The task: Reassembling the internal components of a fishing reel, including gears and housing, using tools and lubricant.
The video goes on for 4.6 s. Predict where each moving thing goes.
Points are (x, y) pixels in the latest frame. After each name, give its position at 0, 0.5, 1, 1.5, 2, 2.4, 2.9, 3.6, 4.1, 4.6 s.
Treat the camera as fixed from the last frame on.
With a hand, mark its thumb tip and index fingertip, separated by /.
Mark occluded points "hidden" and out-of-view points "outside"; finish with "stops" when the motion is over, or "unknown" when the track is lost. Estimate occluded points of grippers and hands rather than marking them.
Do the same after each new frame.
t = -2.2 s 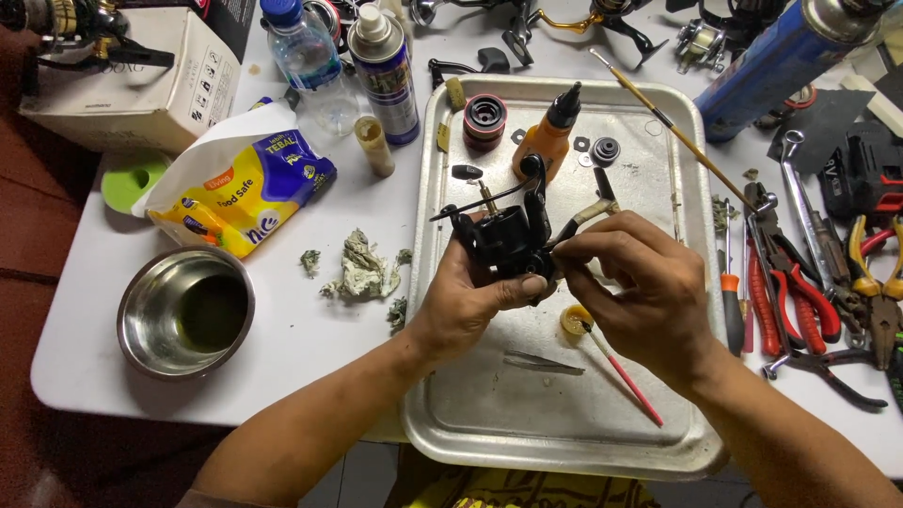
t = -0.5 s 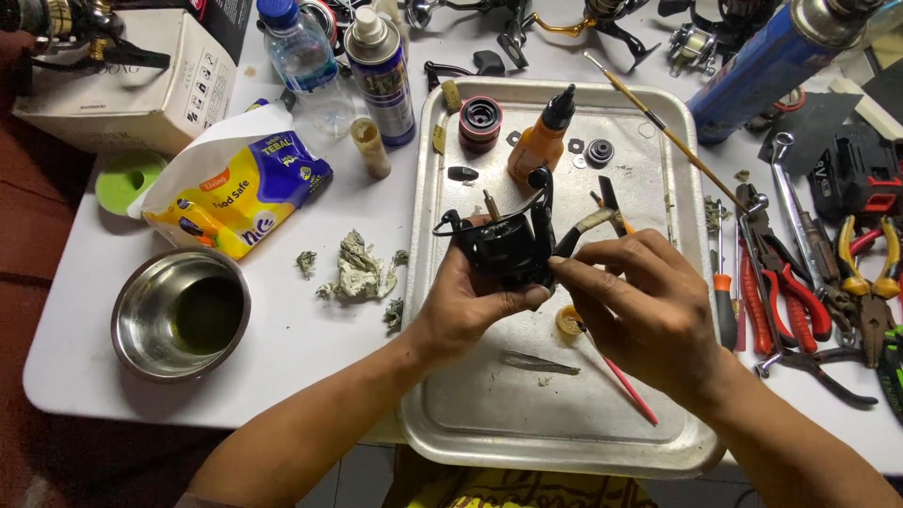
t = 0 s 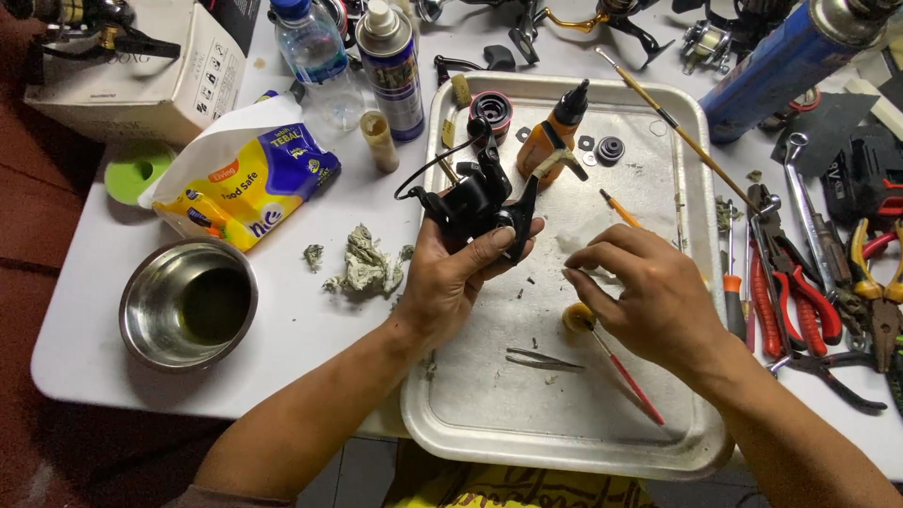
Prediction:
black spinning fishing reel: (477, 202) (477, 202) (488, 207) (493, 213) (492, 214) (492, 216) (490, 213) (476, 207) (486, 213) (500, 229)
tiny dark screw: (533, 343) (539, 323) (546, 300) (554, 273) (533, 271) (531, 271) hidden hidden hidden hidden
tiny dark screw: (529, 279) (529, 279) (529, 279) hidden hidden hidden hidden hidden (563, 255) (548, 237)
left hand: (509, 235)/(495, 194) (511, 235)/(502, 197) (516, 244)/(511, 204) (507, 243)/(511, 200) (507, 239)/(517, 203) (506, 239)/(519, 205) (502, 237)/(517, 204) (493, 232)/(504, 200) (501, 241)/(504, 201) (514, 269)/(504, 227)
right hand: (566, 274)/(572, 269) (543, 349)/(537, 337) (559, 323)/(556, 320) (559, 277)/(557, 272) (539, 270)/(541, 262) (537, 276)/(536, 270) (540, 282)/(527, 266) (533, 275)/(535, 271) (563, 268)/(564, 260) (554, 245)/(555, 229)

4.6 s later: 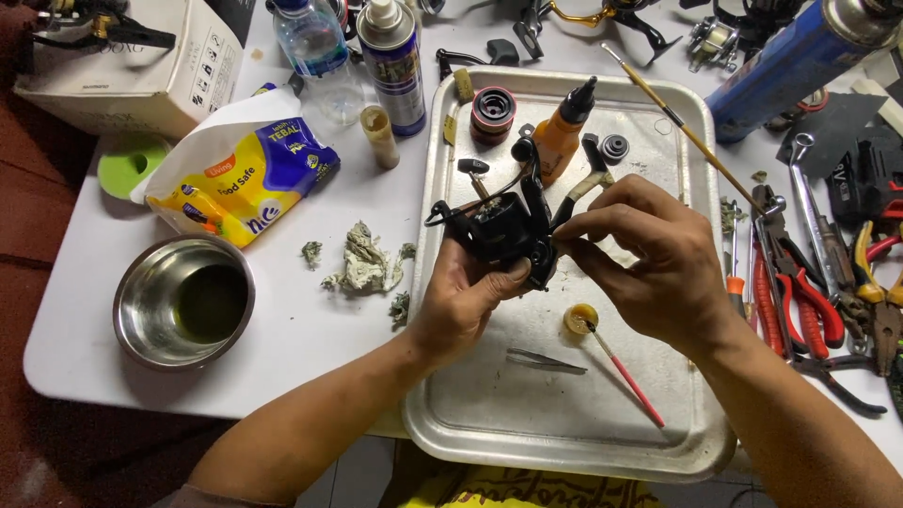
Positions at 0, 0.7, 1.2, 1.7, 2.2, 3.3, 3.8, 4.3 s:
black spinning fishing reel: (504, 230) (513, 235) (505, 224) (476, 203) (484, 208) (511, 214) stops
tiny dark screw: hidden hidden hidden hidden (538, 300) (521, 261) (524, 269) hidden
left hand: (518, 271)/(507, 227) (524, 279)/(516, 227) (519, 257)/(529, 206) (492, 228)/(474, 185) (501, 255)/(475, 192) (508, 261)/(502, 212) (513, 268)/(511, 223) (514, 271)/(513, 224)
right hand: (559, 247)/(561, 231) (572, 249)/(562, 241) (586, 270)/(574, 223) (544, 298)/(527, 293) (550, 309)/(547, 306) (533, 254)/(528, 250) (534, 272)/(531, 259) (529, 270)/(531, 258)

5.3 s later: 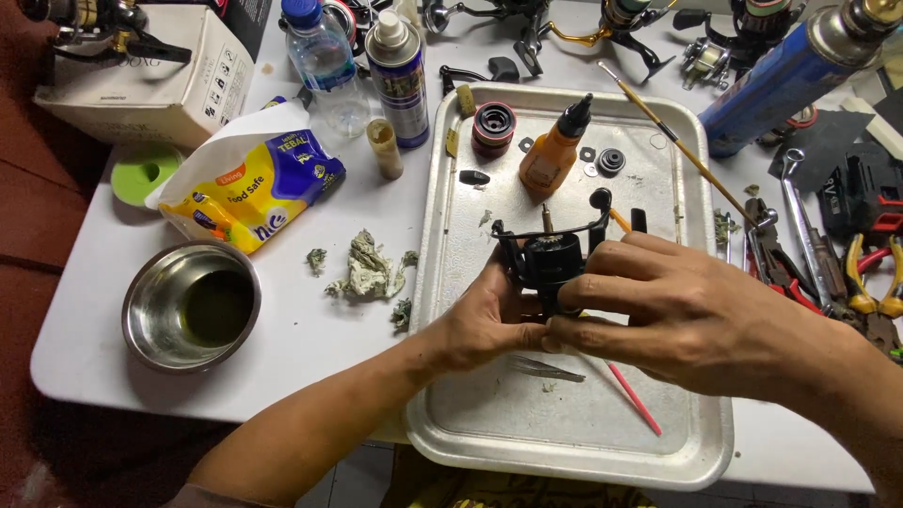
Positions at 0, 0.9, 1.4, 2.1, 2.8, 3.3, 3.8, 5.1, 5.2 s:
black spinning fishing reel: (550, 260) (538, 248) (521, 248) (524, 244) (522, 246) (516, 236) (506, 230) (522, 256) (523, 256)
yellow-orange screwdriver: (628, 229) (628, 229) (628, 229) (628, 229) (628, 229) (628, 229) (659, 256) (701, 281) (699, 282)
left hand: (555, 340)/(555, 259) (537, 303)/(546, 237) (537, 295)/(503, 231) (538, 289)/(512, 204) (538, 287)/(512, 209) (524, 279)/(504, 198) (517, 269)/(502, 180) (533, 301)/(522, 196) (533, 301)/(523, 197)
right hand: (578, 339)/(553, 329) (579, 300)/(573, 295) (544, 275)/(560, 273) (554, 269)/(562, 267) (551, 275)/(560, 270) (567, 295)/(555, 254) (650, 259)/(665, 247) (686, 309)/(668, 268) (689, 315)/(673, 274)

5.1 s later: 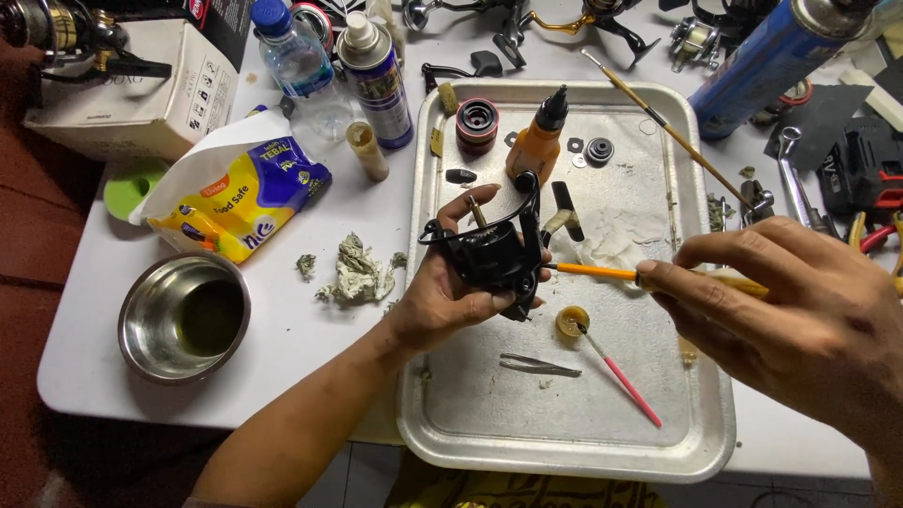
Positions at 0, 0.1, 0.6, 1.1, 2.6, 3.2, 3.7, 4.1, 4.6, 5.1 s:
yellow-orange screwdriver: (649, 277) (649, 277) (642, 280) (647, 284) (640, 280) (640, 287) (637, 282) (634, 282) (631, 304) (623, 305)
left hand: (508, 300)/(495, 193) (507, 300)/(496, 194) (507, 304)/(497, 193) (520, 311)/(503, 201) (503, 307)/(502, 195) (503, 306)/(501, 195) (508, 303)/(498, 193) (505, 303)/(498, 193) (507, 312)/(501, 199) (521, 315)/(512, 212)
right hand: (660, 302)/(639, 261) (664, 307)/(644, 266) (677, 305)/(639, 273) (651, 294)/(687, 303) (629, 299)/(682, 296) (652, 298)/(666, 287) (635, 305)/(674, 295) (630, 310)/(659, 279) (631, 303)/(645, 325) (612, 310)/(595, 303)

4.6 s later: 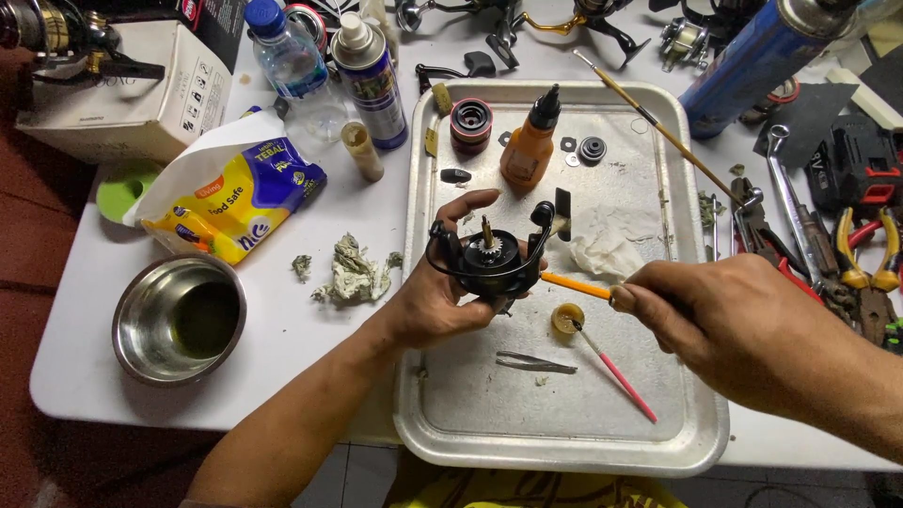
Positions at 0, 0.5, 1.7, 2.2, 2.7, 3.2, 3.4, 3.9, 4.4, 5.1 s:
black spinning fishing reel: (492, 262) (496, 263) (475, 237) (485, 243) (488, 248) (493, 253) (495, 253) (498, 250) (489, 244) (486, 238)
yellow-orange screwdriver: (626, 299) (619, 300) (620, 294) (592, 291) (584, 295) (590, 302) (607, 323) (611, 308) (600, 290) (599, 281)
left hand: (504, 308)/(497, 197) (518, 311)/(508, 209) (492, 286)/(477, 178) (499, 292)/(483, 177) (503, 294)/(490, 184) (510, 299)/(495, 190) (515, 299)/(489, 189) (519, 298)/(485, 186) (516, 290)/(474, 180) (513, 283)/(474, 182)
right hand: (627, 298)/(640, 320) (608, 305)/(591, 299) (619, 334)/(614, 285) (612, 318)/(581, 280) (613, 303)/(574, 279) (598, 320)/(574, 290) (609, 330)/(577, 280) (610, 346)/(633, 293) (596, 312)/(610, 289) (602, 299)/(620, 288)

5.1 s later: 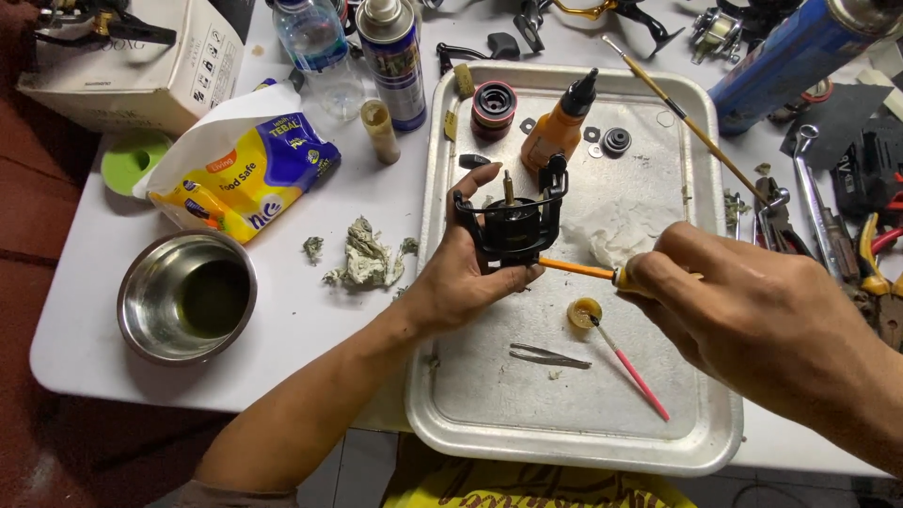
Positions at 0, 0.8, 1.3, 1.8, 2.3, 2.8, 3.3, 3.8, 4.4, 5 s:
black spinning fishing reel: (511, 229) (496, 207) (488, 206) (491, 209) (495, 215) (494, 215) (484, 207) (474, 205) (475, 217) (472, 213)
yellow-orange screwdriver: (628, 278) (611, 250) (613, 278) (614, 279) (616, 285) (604, 284) (604, 269) (600, 270) (592, 289) (588, 281)
left hand: (537, 276)/(501, 169) (519, 255)/(488, 160) (500, 225)/(484, 162) (504, 229)/(487, 162) (514, 237)/(487, 163) (514, 236)/(482, 167) (499, 225)/(473, 173) (491, 221)/(466, 179) (488, 238)/(467, 195) (487, 235)/(464, 195)
right hand: (631, 297)/(651, 286) (639, 285)/(640, 234) (635, 292)/(625, 267) (636, 294)/(625, 266) (647, 303)/(623, 268) (671, 277)/(635, 254) (701, 276)/(657, 237) (684, 280)/(691, 252) (704, 304)/(650, 278) (679, 279)/(670, 304)

